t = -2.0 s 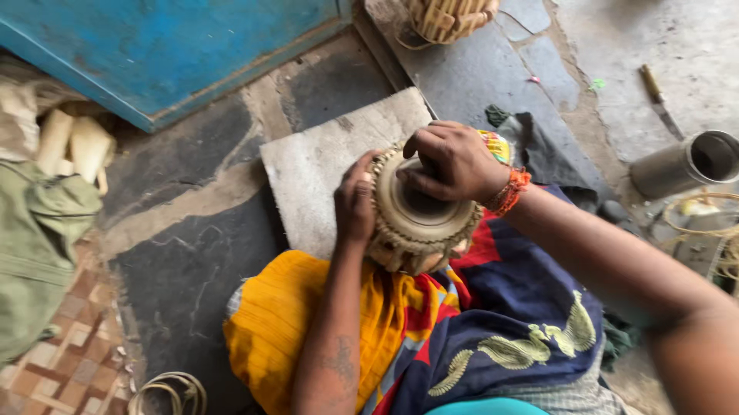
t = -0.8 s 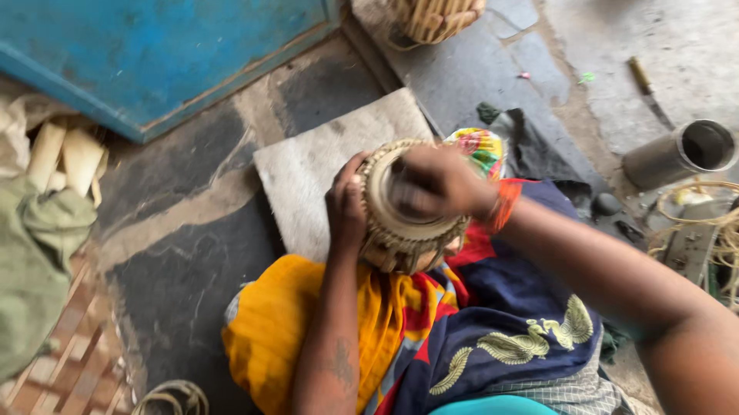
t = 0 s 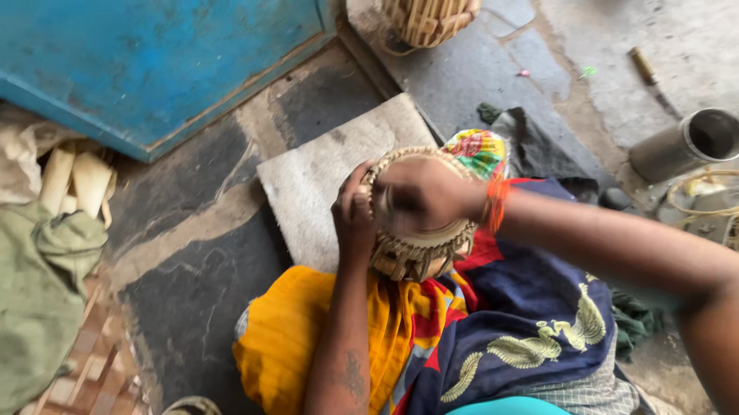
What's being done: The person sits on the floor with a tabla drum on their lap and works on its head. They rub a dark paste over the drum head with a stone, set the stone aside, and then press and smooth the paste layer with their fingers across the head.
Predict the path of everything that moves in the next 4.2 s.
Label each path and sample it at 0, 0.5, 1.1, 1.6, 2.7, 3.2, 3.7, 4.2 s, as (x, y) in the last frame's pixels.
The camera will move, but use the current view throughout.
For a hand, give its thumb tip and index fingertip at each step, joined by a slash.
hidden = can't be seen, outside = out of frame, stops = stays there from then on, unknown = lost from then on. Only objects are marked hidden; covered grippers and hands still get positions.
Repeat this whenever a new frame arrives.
smooth black rubbing stone: (393, 173) (385, 167) hidden hidden hidden (406, 187) hidden hidden
right hand: (393, 217)/(388, 195) (387, 197)/(393, 177) (386, 212)/(377, 194) (386, 206)/(384, 180) (409, 201)/(410, 179) (404, 212)/(408, 189) (394, 199)/(391, 181) (392, 217)/(390, 200)

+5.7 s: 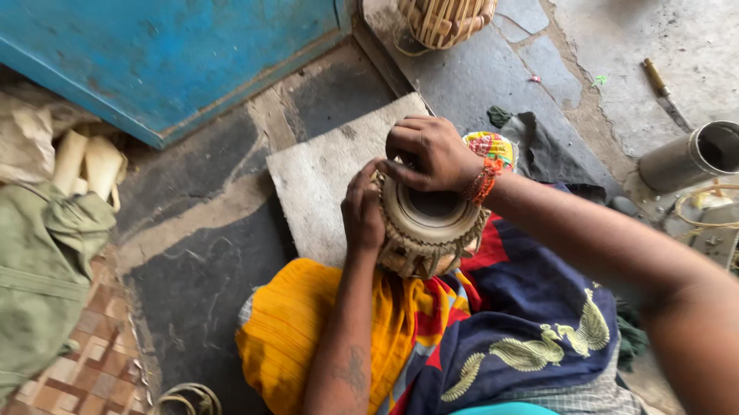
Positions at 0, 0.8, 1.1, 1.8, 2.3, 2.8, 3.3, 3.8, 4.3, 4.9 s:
small tabla drum with braided rim: (427, 217) (425, 209) (426, 209) (425, 210) (430, 215) (426, 210) (427, 212) (420, 209) (407, 213) (412, 205)
smooth black rubbing stone: (403, 157) (416, 213) (413, 203) (406, 178) (401, 161) (414, 170) (425, 179) hidden hidden hidden
left hand: (369, 184)/(374, 163) (363, 184)/(376, 158) (366, 184)/(375, 160) (360, 184)/(375, 160) (370, 182)/(374, 161) (366, 185)/(377, 160) (367, 183)/(375, 159) (361, 182)/(369, 161) (352, 181)/(355, 160) (403, 163)/(397, 157)
right hand: (387, 182)/(402, 170) (415, 209)/(420, 193) (409, 210)/(422, 196) (394, 218)/(399, 198) (387, 184)/(399, 173) (402, 208)/(409, 198) (415, 199)/(426, 186) (392, 193)/(396, 183) (379, 202)/(374, 175) (433, 189)/(447, 139)

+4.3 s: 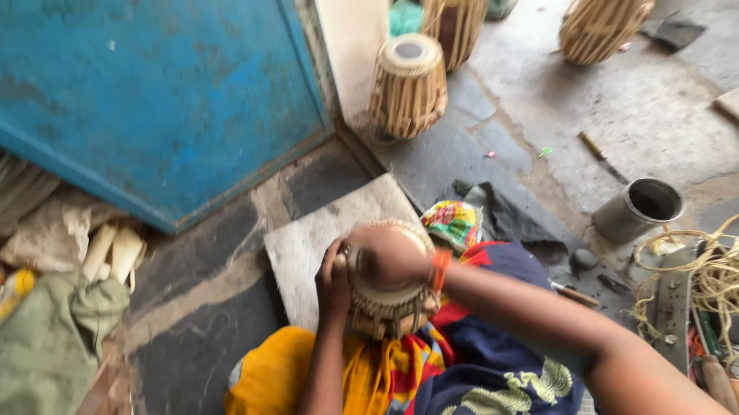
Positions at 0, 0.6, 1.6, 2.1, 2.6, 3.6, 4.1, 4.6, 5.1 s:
small tabla drum with braided rim: (388, 282) (387, 275) (356, 281) (358, 282) (360, 279) stops
left hand: (336, 257)/(341, 238) (378, 239)/(373, 234) (362, 221)/(355, 219) (367, 222)/(363, 227) (389, 231)/(384, 231) (380, 216)/(374, 214) (366, 227)/(364, 224) (365, 234)/(365, 226) (374, 220)/(368, 214)
right hand: (356, 274)/(350, 251) (402, 260)/(410, 217) (367, 308)/(387, 231) (370, 315)/(388, 237) (371, 312)/(389, 235) (377, 312)/(396, 237) (378, 311)/(392, 236) (377, 312)/(392, 235) (381, 310)/(399, 235)

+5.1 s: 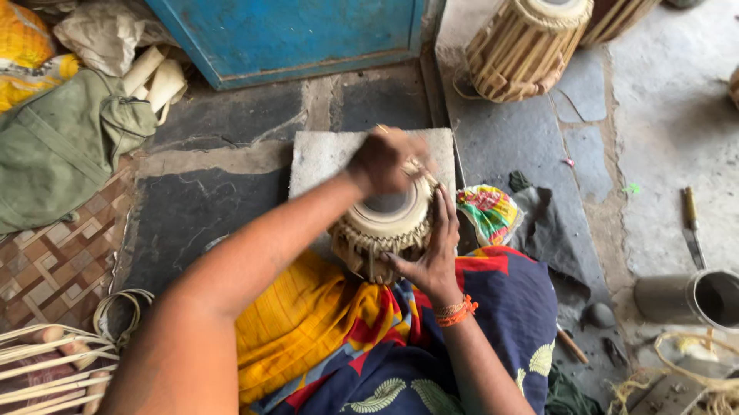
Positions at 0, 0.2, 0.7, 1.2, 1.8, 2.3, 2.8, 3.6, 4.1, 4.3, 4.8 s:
left hand: (422, 167)/(419, 157) (434, 169)/(431, 158) (447, 175)/(445, 163) (444, 169)/(437, 158) (442, 176)/(430, 164) (439, 176)/(436, 161) (423, 185)/(424, 171) (421, 182)/(411, 162) (419, 184)/(414, 160) (414, 180)/(413, 155) (409, 178)/(407, 157)

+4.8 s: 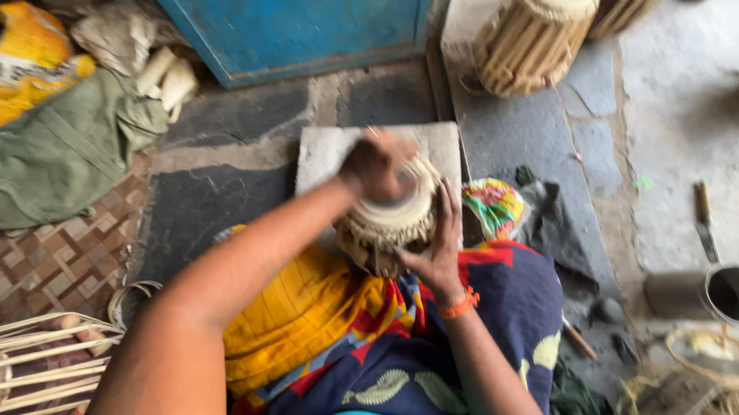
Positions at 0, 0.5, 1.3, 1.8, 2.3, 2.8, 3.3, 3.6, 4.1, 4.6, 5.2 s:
small tabla drum with braided rim: (387, 213) (391, 216) (383, 212) (395, 216) (397, 216) (397, 216) (397, 216) (397, 216) (397, 216) (403, 217) (389, 225)
smooth black rubbing stone: hidden hidden hidden hidden (345, 190) (356, 179) hidden hidden hidden (345, 187) hidden
left hand: (415, 173)/(413, 153) (427, 172)/(427, 155) (437, 178)/(440, 169) (444, 177)/(444, 174) (347, 148)/(350, 157) (362, 138)/(364, 148) (374, 152)/(368, 156) (372, 171)/(367, 171) (382, 149)/(375, 147) (417, 159)/(414, 110) (426, 223)/(437, 174)
right hand: (389, 249)/(443, 187) (391, 250)/(443, 190) (390, 261)/(441, 201) (403, 263)/(452, 203) (430, 263)/(466, 197) (403, 284)/(424, 225) (463, 251)/(476, 193) (444, 244)/(459, 195) (414, 259)/(432, 206) (402, 275)/(471, 212) (575, 272)/(586, 243)

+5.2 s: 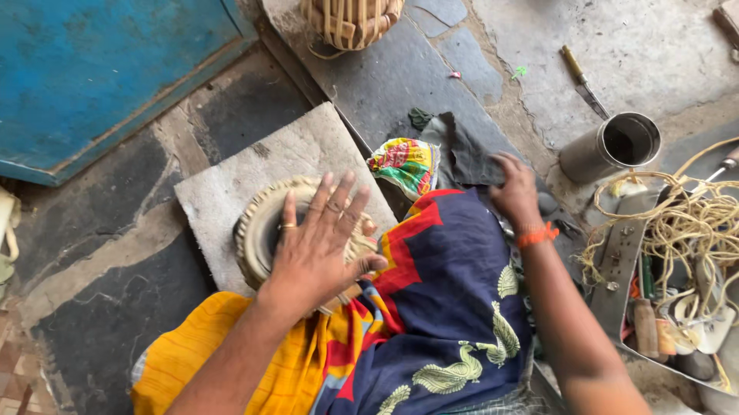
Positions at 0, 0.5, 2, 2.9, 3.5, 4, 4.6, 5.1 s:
small tabla drum with braided rim: (303, 244) (307, 248) (309, 251) (311, 251) (311, 251) (314, 255) stops
left hand: (338, 223)/(322, 168) (310, 210)/(274, 174) (298, 211)/(274, 186) (295, 213)/(274, 187) (296, 214)/(275, 189) (272, 205)/(276, 192) (280, 211)/(280, 195) (278, 210)/(277, 195)
right hand: (492, 186)/(489, 156) (514, 156)/(534, 139) (472, 187)/(485, 162) (479, 195)/(487, 166) (476, 189)/(486, 168) (482, 194)/(489, 167) (482, 193)/(486, 164) (484, 183)/(491, 169)

